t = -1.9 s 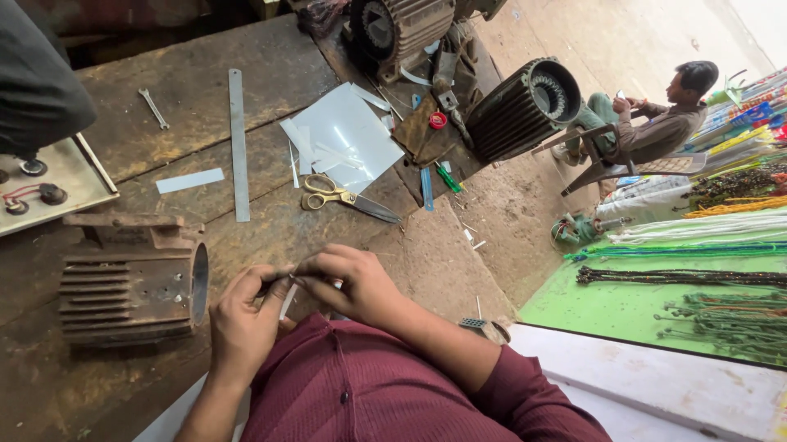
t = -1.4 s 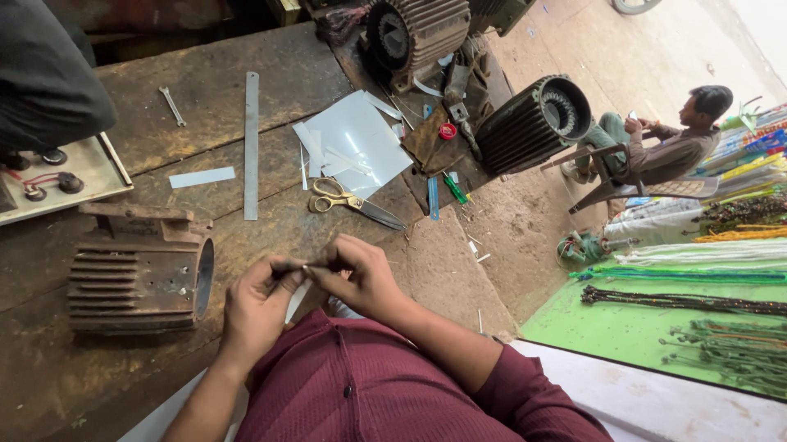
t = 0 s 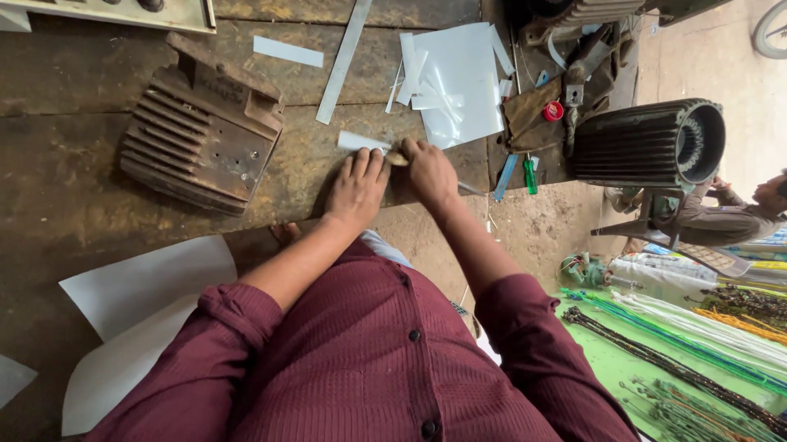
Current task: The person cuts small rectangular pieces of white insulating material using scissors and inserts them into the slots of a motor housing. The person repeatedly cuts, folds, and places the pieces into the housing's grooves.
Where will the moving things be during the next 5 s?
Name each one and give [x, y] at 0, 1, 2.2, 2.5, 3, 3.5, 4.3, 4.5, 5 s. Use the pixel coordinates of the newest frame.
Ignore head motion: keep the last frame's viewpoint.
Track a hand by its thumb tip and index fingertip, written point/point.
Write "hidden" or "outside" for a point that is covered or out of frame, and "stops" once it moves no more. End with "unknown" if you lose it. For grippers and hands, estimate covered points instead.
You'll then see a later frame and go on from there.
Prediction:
gold-handled scissors: [416, 166] [428, 139] [416, 153] [403, 160] [405, 156] [404, 156] [427, 143] stops
white insulation strip: [362, 144] [354, 136] [356, 149] [359, 153] [359, 152] [360, 154] [312, 195] [296, 193] [285, 175]
left hand: [378, 183]/[382, 163] [386, 163]/[398, 153] [394, 173]/[393, 168] [378, 193]/[385, 167] [384, 183]/[387, 173] [384, 178]/[391, 164] [302, 190]/[292, 177] [273, 213]/[263, 201] [229, 255]/[222, 250]
right hand: [400, 155]/[402, 147] [406, 131]/[412, 136] [400, 151]/[411, 139] [394, 163]/[401, 155] [401, 158]/[406, 150] [403, 149]/[402, 139] [325, 207]/[322, 185] [299, 201]/[295, 180] [266, 156]/[267, 147]

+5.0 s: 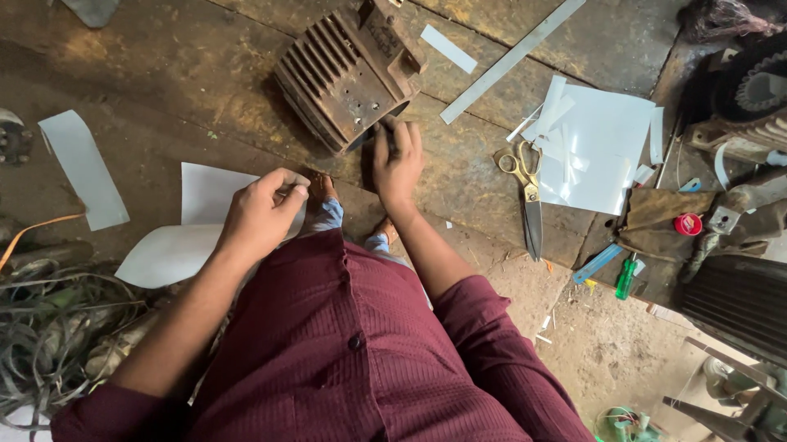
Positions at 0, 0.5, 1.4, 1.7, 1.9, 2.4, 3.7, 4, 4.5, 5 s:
rusty finned motor housing: [349, 76] [349, 76] [349, 78] [354, 85] [373, 92] [388, 97] [386, 97] [373, 98] [350, 95] [337, 98]
white insulation strip: [385, 149] [385, 131] [381, 127] hidden hidden hidden hidden hidden hidden hidden
left hand: [304, 190]/[300, 184] [303, 188]/[300, 183] [308, 98]/[270, 65] [301, 118]/[274, 85] [291, 99]/[290, 84] [316, 81]/[319, 78] [316, 109]/[329, 84] [319, 76]/[318, 74] [296, 110]/[310, 97] [276, 62]/[293, 69]
right hand: [379, 126]/[384, 119] [378, 133]/[392, 114] [376, 134]/[384, 129] [394, 125]/[402, 115] [411, 132]/[420, 120] [401, 131]/[406, 118] [400, 124]/[404, 110] [389, 128]/[390, 119] [364, 120]/[369, 101] [394, 156]/[406, 130]

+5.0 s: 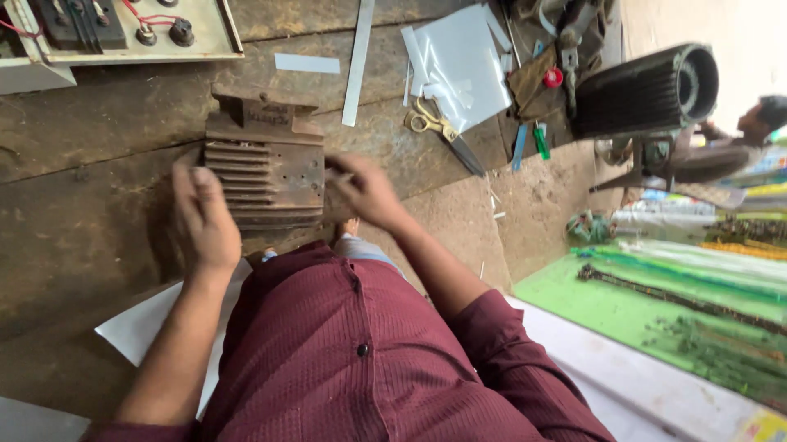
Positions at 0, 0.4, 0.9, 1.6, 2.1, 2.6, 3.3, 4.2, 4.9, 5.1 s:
white insulation strip: hidden hidden hidden [431, 87] [457, 90] [481, 142] [492, 165] [461, 184] [458, 210] [458, 199]
white insulation strip: hidden hidden hidden hidden hidden [470, 137] [481, 138] [493, 143] stops
left hand: [195, 175]/[203, 169] [208, 155]/[213, 161] [239, 238]/[215, 228] [383, 223]/[371, 216] [388, 217]/[372, 211] [399, 210]/[387, 206] [432, 193]/[422, 187] [452, 189]/[446, 179] [462, 183]/[457, 172] [462, 181]/[449, 174]
right hand: [339, 176]/[332, 148] [438, 93]/[437, 75] [434, 91]/[434, 80] [429, 92]/[427, 80] [458, 101]/[453, 83] [489, 162]/[486, 143] [509, 143]/[507, 131] [476, 190]/[476, 182] [463, 176]/[466, 171] [469, 171]/[469, 168]

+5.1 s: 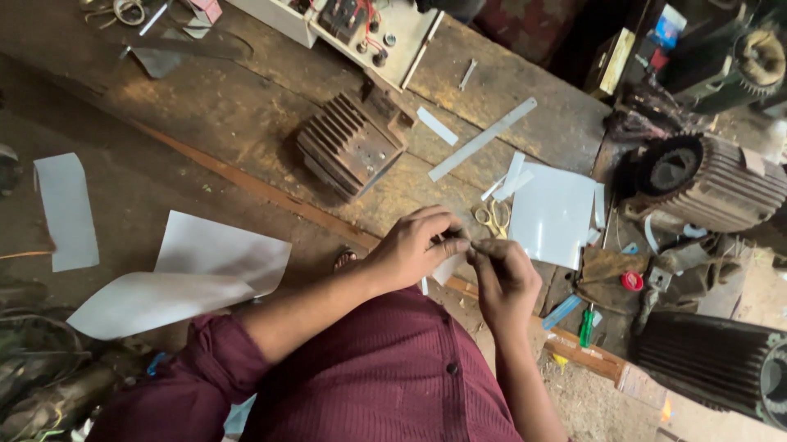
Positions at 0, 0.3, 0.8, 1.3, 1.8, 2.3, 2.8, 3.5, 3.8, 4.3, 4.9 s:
gold-handled scissors: [496, 225] [496, 225] [496, 225] [496, 225] [496, 225] [497, 235] [460, 248] [468, 237] [480, 266] [499, 271] [467, 248]
white insulation strip: [450, 264] [456, 229] [448, 240] [446, 240] [441, 257] [435, 181] [436, 215] [436, 216] [443, 223] [458, 238] [435, 213]
left hand: [462, 247]/[457, 235] [452, 231]/[454, 221] [435, 240]/[444, 214] [442, 241]/[450, 233] [450, 249]/[451, 237] [460, 221]/[461, 219] [434, 248]/[448, 234] [441, 249]/[450, 239] [449, 239]/[463, 238] [463, 228]/[462, 220] [437, 250]/[450, 237]
right hand: [477, 253]/[479, 249] [467, 240]/[470, 234] [464, 246]/[471, 238] [449, 257]/[458, 246] [458, 259]/[465, 255] [480, 239]/[509, 223] [461, 242]/[468, 234] [463, 232]/[467, 228] [471, 234]/[459, 247] [469, 239]/[470, 236] [460, 236]/[471, 241]

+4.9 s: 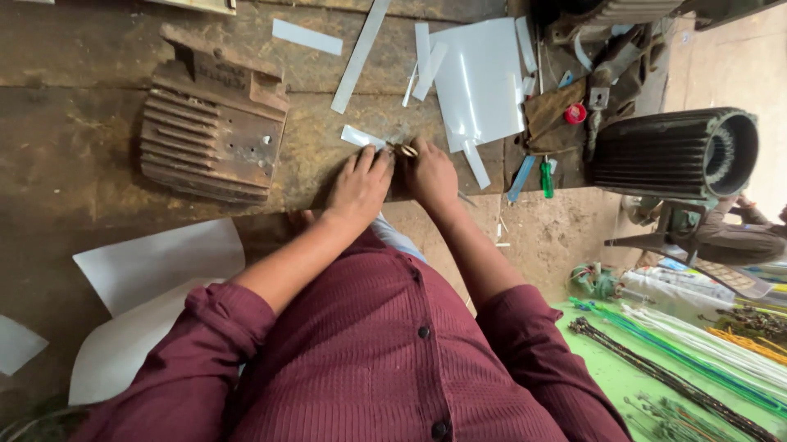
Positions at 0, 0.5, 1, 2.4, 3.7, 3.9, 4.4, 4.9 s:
gold-handled scissors: [411, 152] [404, 153] [431, 117] [430, 133] stops
rusty finned motor housing: [215, 119] [215, 119] [215, 119] [215, 119] [277, 129] [254, 120] [232, 117] [260, 142]
left hand: [385, 177]/[390, 155] [385, 178]/[392, 158] [383, 141]/[387, 129] [224, 230]/[196, 214] [128, 159]/[104, 144] [137, 127]/[122, 110] [162, 124]/[157, 102] [171, 161]/[195, 141]
right hand: [400, 151]/[413, 149] [405, 147]/[409, 141] [411, 150]/[422, 123] [282, 149]/[285, 132] [334, 171]/[336, 161] [345, 186]/[341, 174] [328, 198]/[321, 179] [322, 204]/[328, 186]

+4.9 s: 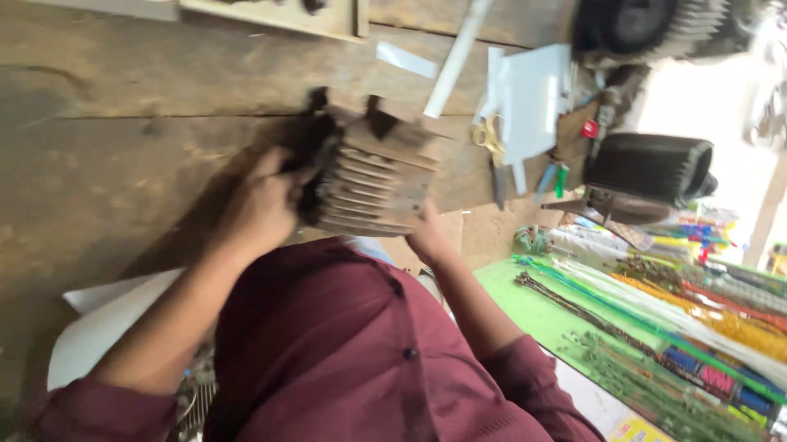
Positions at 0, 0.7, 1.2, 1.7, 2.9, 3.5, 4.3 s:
white insulation strip: [494, 74] [441, 130] [455, 215] [484, 228] [466, 195] [479, 206] [483, 181]
left hand: [291, 188]/[313, 168] [370, 253]/[373, 244] [464, 226]/[465, 207] [486, 232]/[488, 226] [471, 218]/[473, 201] [477, 217]/[477, 205] [488, 188]/[487, 180]
right hand: [395, 213]/[396, 194] [443, 184]/[450, 155] [468, 213]/[470, 206] [510, 242]/[515, 237] [494, 197]/[490, 182] [492, 222]/[497, 220] [493, 193]/[495, 186]

